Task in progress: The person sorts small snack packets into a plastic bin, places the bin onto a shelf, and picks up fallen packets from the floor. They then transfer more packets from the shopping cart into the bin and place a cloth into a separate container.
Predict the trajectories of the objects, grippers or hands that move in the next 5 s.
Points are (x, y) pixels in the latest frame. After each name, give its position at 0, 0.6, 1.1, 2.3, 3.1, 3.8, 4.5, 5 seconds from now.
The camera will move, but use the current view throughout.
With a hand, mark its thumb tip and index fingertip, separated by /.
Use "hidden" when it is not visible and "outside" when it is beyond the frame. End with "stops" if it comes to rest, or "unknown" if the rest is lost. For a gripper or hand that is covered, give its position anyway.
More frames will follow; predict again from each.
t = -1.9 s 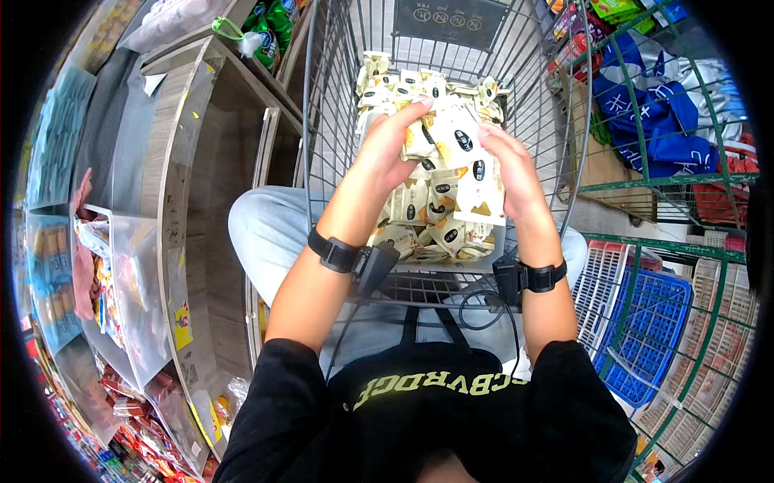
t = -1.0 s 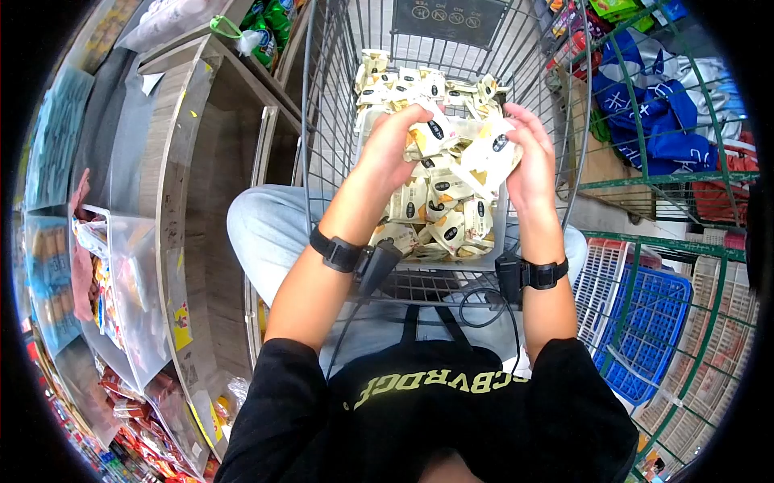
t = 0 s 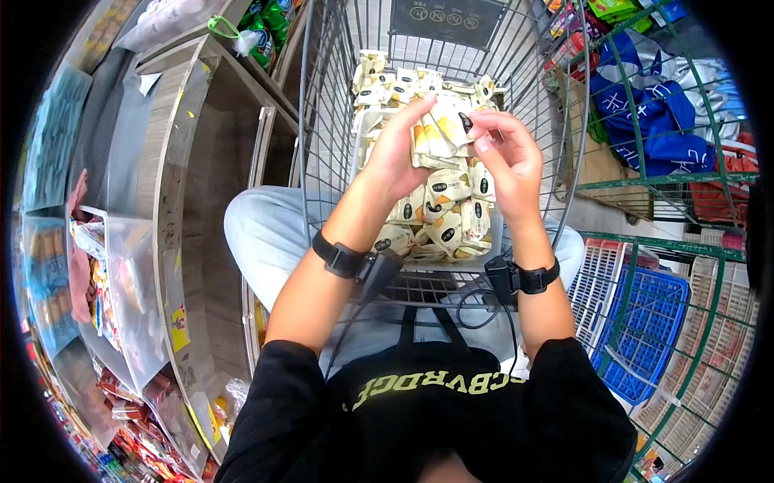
bunch of cream snack packets: (435, 135) (442, 142) (408, 122) (429, 147) (427, 150) hidden hidden hidden
cream snack packet with black oval label: (456, 123) (467, 139) (489, 140) (456, 141) (439, 157) hidden hidden hidden
handful of cream snack packets: hidden hidden hidden hidden hidden (393, 85) (379, 88) (374, 80)
left hand: (426, 90)/(456, 98) (447, 110)/(460, 111) (399, 84)/(415, 90) (434, 114)/(441, 111) (415, 142)/(399, 133) stops
right hand: (476, 141)/(475, 115) (475, 132)/(475, 104) (494, 124)/(511, 98) (459, 146)/(466, 114) (455, 152)/(460, 143) (392, 79)/(412, 83) (370, 88)/(383, 73) (371, 82)/(368, 73)

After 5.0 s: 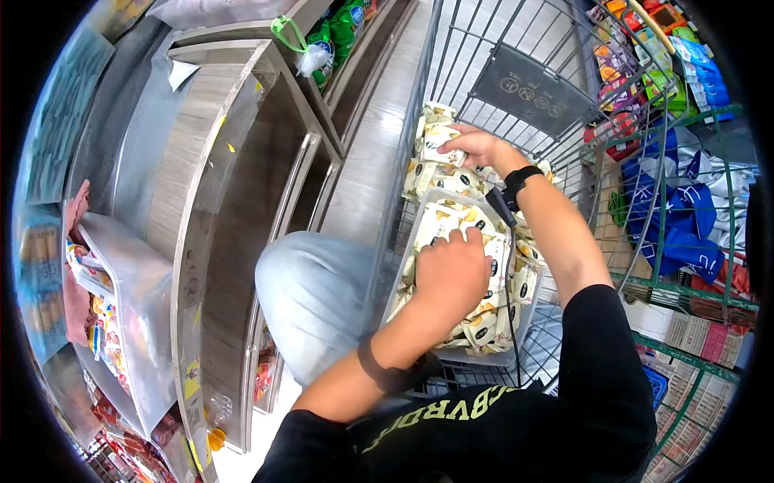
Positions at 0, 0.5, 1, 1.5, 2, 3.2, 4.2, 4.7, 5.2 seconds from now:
handful of cream snack packets: (441, 144) (541, 198) (554, 247) (528, 279) (563, 246) (511, 255) (481, 239) stops
handful of cream snack packets: hidden hidden hidden hidden hidden (522, 174) (522, 174) (511, 172) (507, 169)
left hand: (485, 257)/(467, 242) (495, 222)/(471, 197) (478, 237)/(484, 217) (509, 249)/(505, 227) (490, 265)/(493, 251) (509, 260)/(510, 248) (483, 257)/(475, 235) (486, 266)/(480, 237) (483, 269)/(475, 243)
right hand: (439, 147)/(434, 130) (552, 225)/(549, 172) (551, 283)/(567, 243) (538, 317)/(543, 273) (571, 273)/(581, 241) (549, 276)/(550, 253) (538, 190)/(538, 161) (514, 186)/(522, 151) (520, 185)/(501, 152)

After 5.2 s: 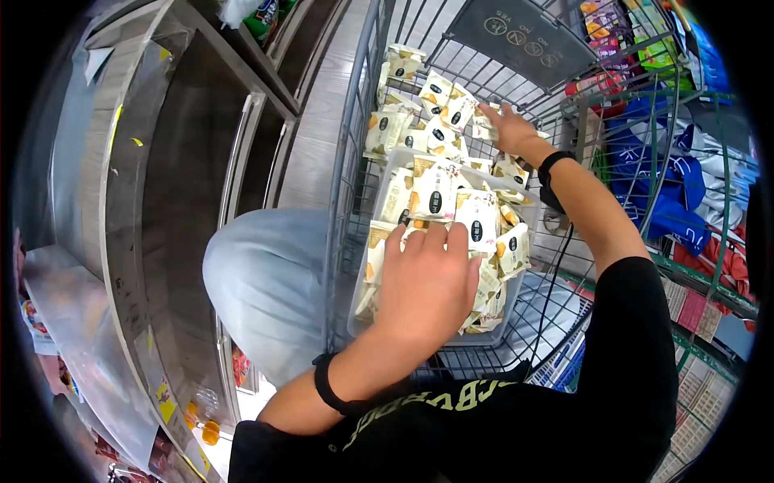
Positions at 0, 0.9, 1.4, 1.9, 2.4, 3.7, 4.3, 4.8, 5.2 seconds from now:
handful of cream snack packets: (487, 122) (542, 92) (579, 211) (582, 228) (524, 235) (525, 226) (501, 230) (493, 223) (487, 218)
left hand: (469, 258)/(458, 225) (478, 250)/(460, 221) (507, 275)/(490, 217) (486, 241)/(468, 229) (523, 276)/(519, 225) (454, 311)/(461, 297) (498, 268)/(497, 250) (492, 272)/(487, 262) (492, 274)/(495, 257)
right hand: (504, 140)/(481, 102) (540, 112)/(541, 79) (562, 247)/(579, 213) (587, 270)/(590, 231) (528, 298)/(535, 247) (540, 259)/(550, 223) (525, 275)/(525, 256) (517, 287)/(504, 271) (514, 280)/(498, 258)

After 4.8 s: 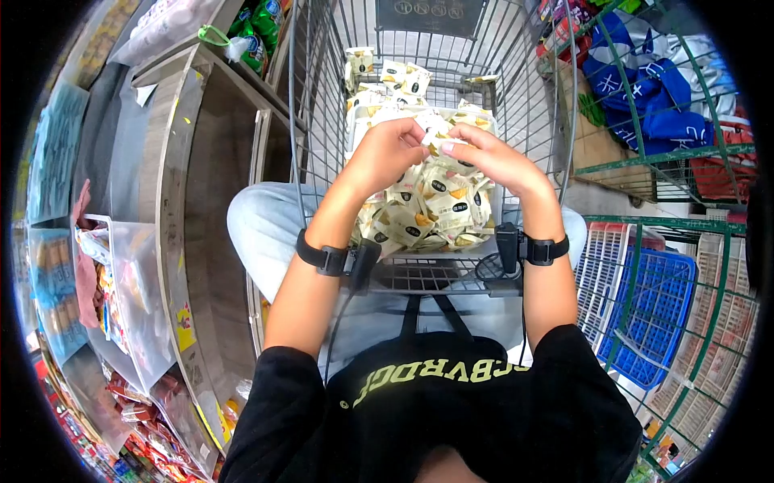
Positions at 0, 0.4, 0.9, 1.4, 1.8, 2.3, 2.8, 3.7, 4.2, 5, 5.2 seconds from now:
cream snack packet with black oval label: (483, 80) (483, 80) (483, 80) (471, 78) (462, 71) (408, 90) hidden hidden hidden hidden hidden
handful of cream snack packets: hidden hidden (403, 101) (403, 101) (403, 101) (400, 99) (387, 101) (386, 100) (403, 73) (458, 144) (479, 134)
left hand: (427, 147)/(422, 142) (428, 149)/(428, 138) (419, 143)/(414, 135) (415, 155)/(407, 144) (419, 156)/(408, 146) (419, 158)/(406, 148) (418, 159)/(406, 149) (418, 159)/(406, 150) (415, 157)/(403, 150) (377, 105)/(379, 97) (395, 128)/(398, 122)
right hand: (441, 142)/(440, 146) (444, 145)/(436, 143) (462, 134)/(476, 124) (482, 91)/(485, 85) (472, 72)/(475, 67) (408, 105)/(405, 86) (394, 108)/(385, 93) (393, 113)/(379, 116) (397, 75)/(388, 71) (452, 149)/(443, 100) (473, 128)/(469, 86)

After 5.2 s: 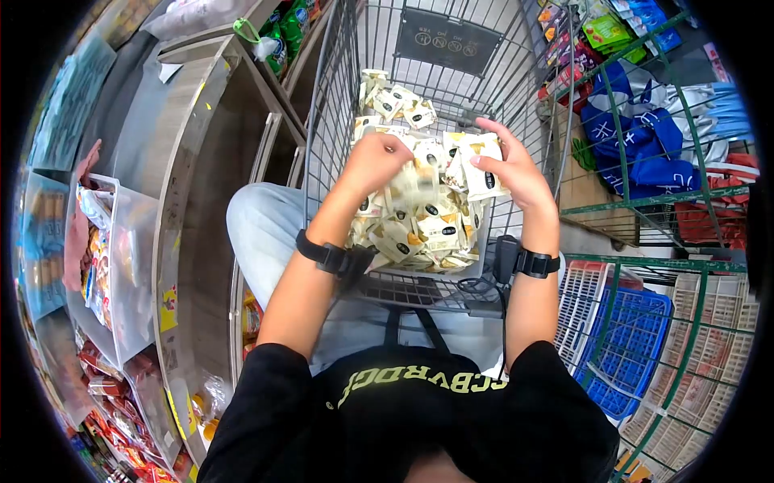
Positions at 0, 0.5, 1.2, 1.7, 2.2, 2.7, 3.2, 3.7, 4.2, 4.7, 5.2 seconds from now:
handful of cream snack packets: (476, 164) (466, 173) (447, 182) stops
cream snack packet with black oval label: hidden hidden hidden hidden (438, 146) (439, 147) (420, 117) hidden hidden hidden hidden
handful of cream snack packets: (405, 106) (405, 106) (405, 106) (405, 106) (405, 106) (405, 106) (405, 106) (404, 111) (400, 113) (395, 109) (381, 105)
left hand: (401, 150)/(404, 145) (408, 160)/(411, 160) (405, 156)/(406, 151) (409, 163)/(410, 155) (419, 170)/(416, 160) (420, 172)/(415, 163) (421, 173)/(414, 164) (419, 174)/(414, 165) (418, 175)/(412, 166) stops
right hand: (472, 158)/(474, 121) (461, 160)/(458, 131) (478, 177)/(469, 159) (466, 134)/(459, 117) (448, 155)/(436, 137) (446, 156)/(433, 146) (439, 113)/(435, 107) (425, 127)/(419, 91) (406, 117)/(415, 98) (394, 111)/(395, 93) (385, 115)/(371, 90)

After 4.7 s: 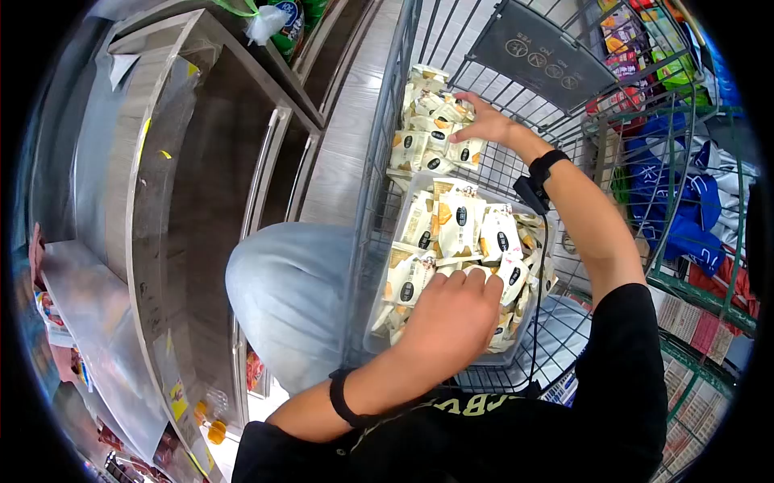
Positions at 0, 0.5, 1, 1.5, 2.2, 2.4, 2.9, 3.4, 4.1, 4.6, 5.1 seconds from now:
handful of cream snack packets: (450, 128) (435, 123) (433, 134) (511, 107) (529, 238) (543, 228) (528, 230) (543, 224) (488, 241) (462, 236) (462, 236)
left hand: (494, 304)/(485, 293) (494, 303)/(486, 295) (494, 306)/(485, 295) (493, 293)/(489, 279) (504, 319)/(498, 301) (468, 322)/(461, 300) (509, 298)/(505, 270) (469, 288)/(476, 266) (505, 278)/(491, 238) (443, 252)/(443, 215) (469, 269)/(470, 234)
right hand: (452, 135)/(452, 102) (440, 142)/(423, 98) (440, 152)/(424, 123) (520, 127)/(514, 97) (547, 293)/(549, 251) (559, 303)/(562, 265) (561, 308)/(553, 281) (565, 287)/(558, 270) (523, 335)/(514, 301) (541, 266)/(548, 236) (668, 343)/(666, 324)

